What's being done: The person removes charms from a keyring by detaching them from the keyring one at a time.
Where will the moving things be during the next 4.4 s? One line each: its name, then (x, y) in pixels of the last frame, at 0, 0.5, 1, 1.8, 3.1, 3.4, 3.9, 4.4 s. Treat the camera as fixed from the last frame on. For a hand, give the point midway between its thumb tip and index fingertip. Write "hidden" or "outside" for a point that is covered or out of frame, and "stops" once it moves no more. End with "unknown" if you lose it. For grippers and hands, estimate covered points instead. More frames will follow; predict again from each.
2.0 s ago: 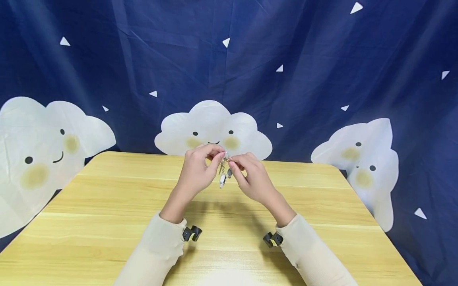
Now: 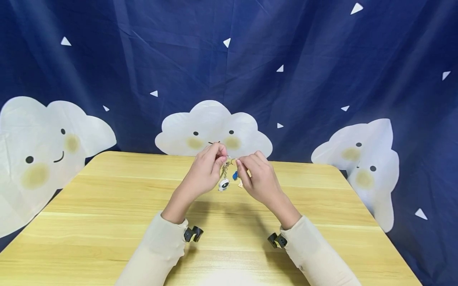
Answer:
blue charm with small ring: (235, 175) (236, 175) (239, 174) (236, 169) (238, 166) (236, 167) (238, 170) (238, 172)

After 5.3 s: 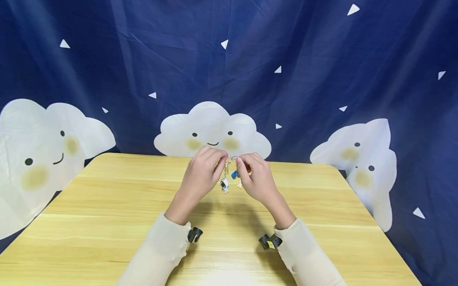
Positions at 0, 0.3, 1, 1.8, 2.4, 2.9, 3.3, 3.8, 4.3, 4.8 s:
blue charm with small ring: (235, 174) (234, 176) (234, 174) (236, 175) (238, 174) (237, 173) (237, 174) (237, 175) (240, 174) (231, 183)
right hand: (236, 164) (236, 166) (236, 165) (235, 165) (236, 164) (236, 164) (236, 163) (237, 164) (237, 165) (230, 175)

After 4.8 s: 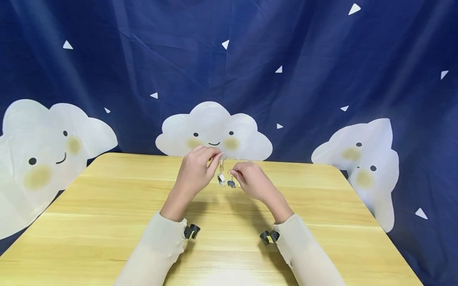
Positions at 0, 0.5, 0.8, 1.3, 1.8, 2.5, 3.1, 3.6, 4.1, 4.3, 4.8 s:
keyring with key and white astronaut charm: (221, 170) (219, 170) (221, 171) (222, 171) (221, 170) (220, 171) (220, 171) (223, 170) (230, 171) stops
left hand: (220, 154) (219, 155) (220, 155) (221, 156) (220, 155) (220, 155) (220, 155) (222, 156) (227, 158) stops
right hand: (231, 175) (231, 177) (233, 175) (235, 176) (236, 169) (231, 163) (227, 161) (230, 160) (233, 161) stops

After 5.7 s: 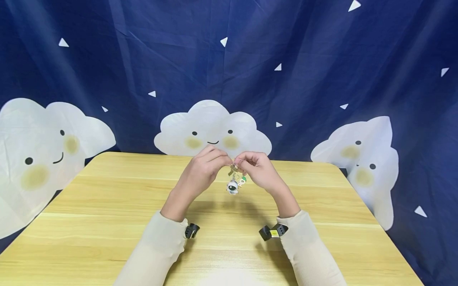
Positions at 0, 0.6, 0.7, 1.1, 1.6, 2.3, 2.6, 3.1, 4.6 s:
keyring with key and white astronaut charm: (233, 177) (226, 176) (225, 174) (225, 171) (227, 171) (228, 172) (223, 170) (223, 170) (227, 167)
left hand: (226, 163) (224, 161) (223, 159) (224, 157) (226, 157) (227, 155) (225, 155) (223, 153) (222, 151)

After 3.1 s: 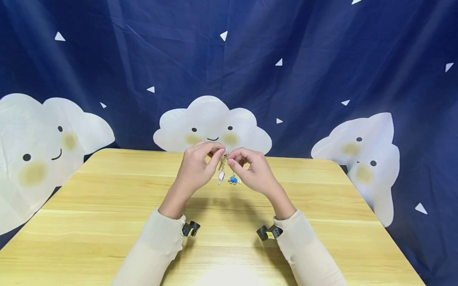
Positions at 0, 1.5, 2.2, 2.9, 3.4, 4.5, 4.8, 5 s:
keyring with key and white astronaut charm: (223, 167) (227, 165) (230, 165) (232, 165) (232, 167) (233, 166) stops
left hand: (223, 150) (222, 148) (224, 150) (226, 151) (227, 153) (228, 154) (228, 153) (232, 159)
right hand: (227, 162) (229, 158) (234, 158) (235, 156) (235, 158) (236, 157) stops

